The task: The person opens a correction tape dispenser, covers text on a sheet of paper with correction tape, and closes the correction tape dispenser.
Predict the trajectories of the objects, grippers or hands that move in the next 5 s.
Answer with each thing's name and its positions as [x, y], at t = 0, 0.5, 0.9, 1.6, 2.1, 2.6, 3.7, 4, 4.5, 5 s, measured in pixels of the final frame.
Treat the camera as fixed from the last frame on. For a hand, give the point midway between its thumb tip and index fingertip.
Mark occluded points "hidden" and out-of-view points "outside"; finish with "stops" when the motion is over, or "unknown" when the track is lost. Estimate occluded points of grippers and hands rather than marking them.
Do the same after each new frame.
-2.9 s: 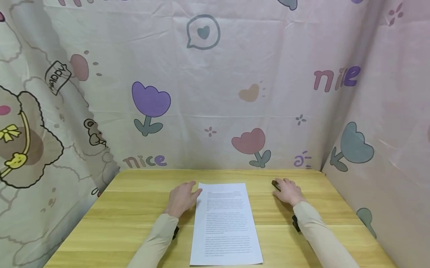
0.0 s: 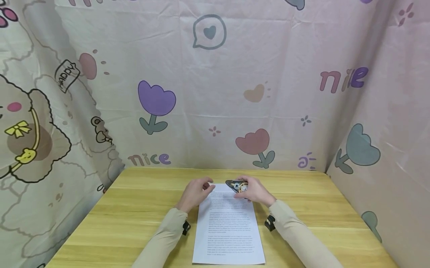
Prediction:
correction tape dispenser: [238, 186] [232, 186] [230, 186] [231, 187] [231, 189] [229, 187] [235, 183] stops
small dark dispenser cap: [228, 182] [222, 183] [218, 184] [217, 186] [216, 188] [211, 186] [185, 194] hidden hidden hidden
left hand: [210, 186] [215, 185] [217, 185] [217, 188] [216, 191] [213, 188] [184, 200] [179, 201] [177, 201] [182, 197]
right hand: [230, 191] [225, 191] [222, 189] [221, 190] [221, 192] [221, 190] [228, 186] [228, 188] [226, 191] [225, 191]

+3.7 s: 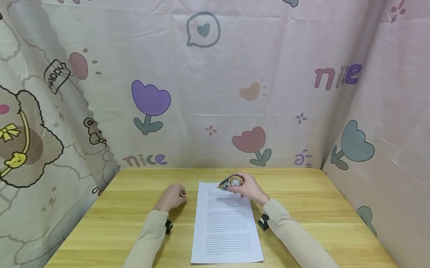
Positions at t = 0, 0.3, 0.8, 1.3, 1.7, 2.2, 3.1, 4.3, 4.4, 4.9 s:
correction tape dispenser: [232, 182] [232, 182] [231, 184] [230, 184] [227, 186] [224, 187] [223, 188] stops
left hand: [181, 201] [176, 202] [174, 202] [179, 197] [198, 196] [207, 205] stops
right hand: [225, 185] [226, 188] [223, 190] [222, 191] [220, 194] [217, 195] stops

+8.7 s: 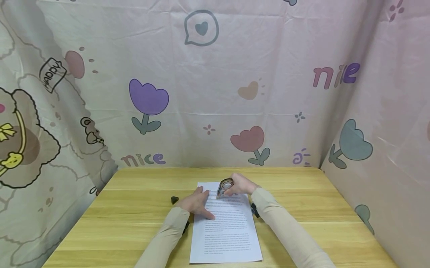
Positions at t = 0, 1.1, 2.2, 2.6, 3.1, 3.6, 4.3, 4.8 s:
correction tape dispenser: [225, 186] [227, 186] [230, 187] [231, 187] [233, 187] [235, 187] [238, 186] [239, 187]
right hand: [222, 194] [223, 194] [226, 195] [228, 194] [229, 195] [232, 195] [235, 195] [236, 195]

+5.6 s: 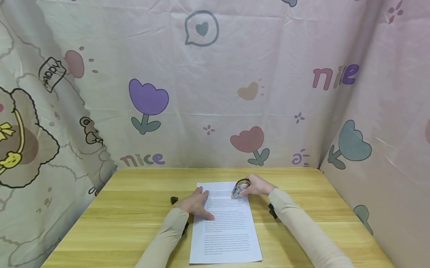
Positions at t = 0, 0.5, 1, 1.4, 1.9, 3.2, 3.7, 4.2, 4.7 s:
small dark dispenser cap: [174, 199] [174, 199] [174, 199] [174, 199] [174, 199] [174, 199] [177, 198] [179, 196] [182, 194]

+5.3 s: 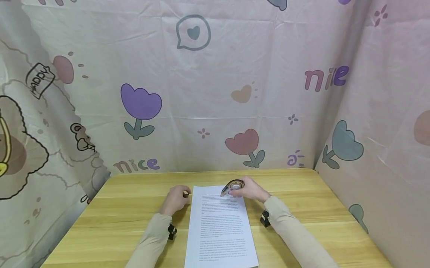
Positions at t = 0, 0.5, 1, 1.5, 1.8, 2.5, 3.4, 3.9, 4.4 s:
correction tape dispenser: [233, 186] [230, 188] [230, 186] [228, 187] [227, 187] [226, 188] [223, 191] [223, 192] [230, 189]
small dark dispenser cap: [185, 194] [199, 195] [202, 192] [206, 192] [208, 191] [211, 190] [211, 190] [211, 191] [220, 188]
left hand: [185, 199] [202, 199] [204, 194] [209, 194] [211, 194] [212, 194] [212, 191] [210, 194] [198, 193]
right hand: [227, 194] [222, 195] [223, 192] [222, 191] [221, 192] [218, 192] [215, 195] [216, 195] [225, 193]

